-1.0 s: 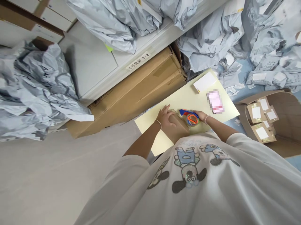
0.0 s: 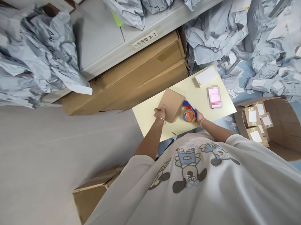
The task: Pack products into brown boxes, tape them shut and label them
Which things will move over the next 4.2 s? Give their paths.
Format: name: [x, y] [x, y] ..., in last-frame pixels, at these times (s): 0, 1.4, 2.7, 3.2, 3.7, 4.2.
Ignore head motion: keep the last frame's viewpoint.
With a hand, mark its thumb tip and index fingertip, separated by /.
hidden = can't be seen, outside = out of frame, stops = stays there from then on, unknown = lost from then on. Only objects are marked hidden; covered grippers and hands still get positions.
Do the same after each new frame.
small brown cardboard box: [170, 105] [176, 108] [168, 112] [169, 105] stops
blue and orange tape dispenser: hidden [213, 133] [210, 118] [190, 124] [184, 117] [184, 133]
left hand: [166, 105]/[159, 110] [184, 118]/[180, 97] [176, 119]/[168, 100] [179, 105]/[162, 93] stops

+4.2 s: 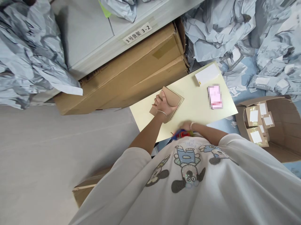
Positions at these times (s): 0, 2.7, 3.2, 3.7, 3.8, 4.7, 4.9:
small brown cardboard box: [167, 104] [179, 110] [186, 100] [186, 98] [186, 98] [190, 97] [190, 97]
blue and orange tape dispenser: [182, 134] [74, 20] stops
left hand: [177, 106]/[162, 92] [175, 96]/[176, 90] [188, 96]/[182, 86] [196, 105]/[188, 95] [196, 105]/[187, 95] [207, 62]/[205, 70] [207, 66]/[203, 74]
right hand: [177, 128]/[180, 129] [187, 115]/[192, 115] [200, 116]/[203, 115] [205, 81]/[199, 79] [206, 81]/[200, 80] [213, 72]/[211, 66] [219, 63]/[217, 66]

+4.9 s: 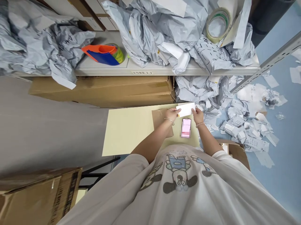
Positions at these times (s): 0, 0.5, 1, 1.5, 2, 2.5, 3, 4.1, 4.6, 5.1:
white shipping label: [186, 109] [184, 112] [176, 114] [167, 110] [169, 114] [173, 136] [168, 144] [144, 110] [162, 119] [166, 123]
left hand: [182, 108]/[179, 111] [178, 109]/[176, 114] [170, 110]/[166, 115] [163, 107]/[159, 111] [164, 113]/[160, 117] [170, 138]/[172, 137] [161, 156]/[163, 154] [136, 120]/[138, 120] [153, 134]/[157, 132] [159, 134]/[162, 132]
right hand: [192, 108]/[192, 109] [190, 111]/[187, 106] [186, 113]/[187, 112] [189, 108]/[186, 104] [179, 120]/[180, 121] [169, 141]/[170, 141] [156, 159]/[160, 155] [211, 131]/[213, 130] [163, 124]/[168, 128] [170, 128]/[170, 132]

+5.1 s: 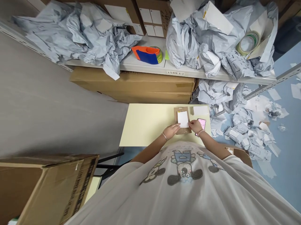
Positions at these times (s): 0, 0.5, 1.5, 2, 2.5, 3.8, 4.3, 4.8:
small brown cardboard box: [182, 120] [182, 120] [182, 118] [182, 119] [186, 118] [257, 202] [235, 173] [246, 191]
white shipping label: [183, 119] [183, 120] [180, 115] [181, 120] [184, 118] [249, 200] [232, 173] [238, 187]
left hand: [179, 128]/[181, 127] [179, 129]/[181, 128] [186, 125]/[188, 118] unknown
right hand: [189, 124]/[190, 127] [189, 124]/[189, 127] [182, 135]/[190, 122] [178, 127]/[188, 118] [174, 127]/[187, 118] [242, 199]/[256, 205] [224, 175]/[226, 170] [239, 183]/[237, 179]

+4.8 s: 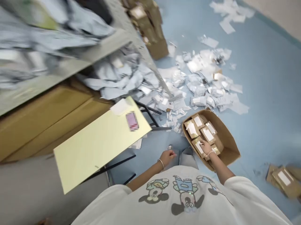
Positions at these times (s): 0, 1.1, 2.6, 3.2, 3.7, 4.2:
green and white product carton: hidden outside hidden outside [72, 160] [66, 154]
left hand: [176, 155]/[174, 157] outside outside outside [73, 173]/[77, 167] unknown
right hand: [199, 143]/[198, 141] outside outside outside/[42, 216] [81, 160]/[86, 150] [84, 151]/[80, 148]

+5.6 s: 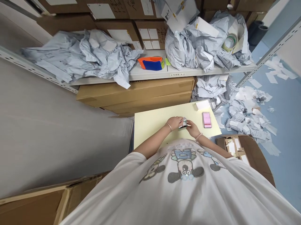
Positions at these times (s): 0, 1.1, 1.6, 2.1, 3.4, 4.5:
green and white product carton: [183, 123] [182, 124] [179, 124] [173, 119] [176, 124] [178, 125]
pale green bottle: hidden hidden [181, 121] [187, 117] [180, 112] [177, 126]
left hand: [182, 121]/[183, 118] [182, 131]/[182, 119] [181, 130]/[178, 118] [181, 128]/[174, 111] [172, 121]/[169, 123] [173, 127]/[172, 131]
right hand: [187, 127]/[185, 120] [182, 128]/[184, 120] [182, 123]/[184, 116] [197, 105]/[194, 104] [184, 109]/[188, 105] [184, 121]/[183, 117]

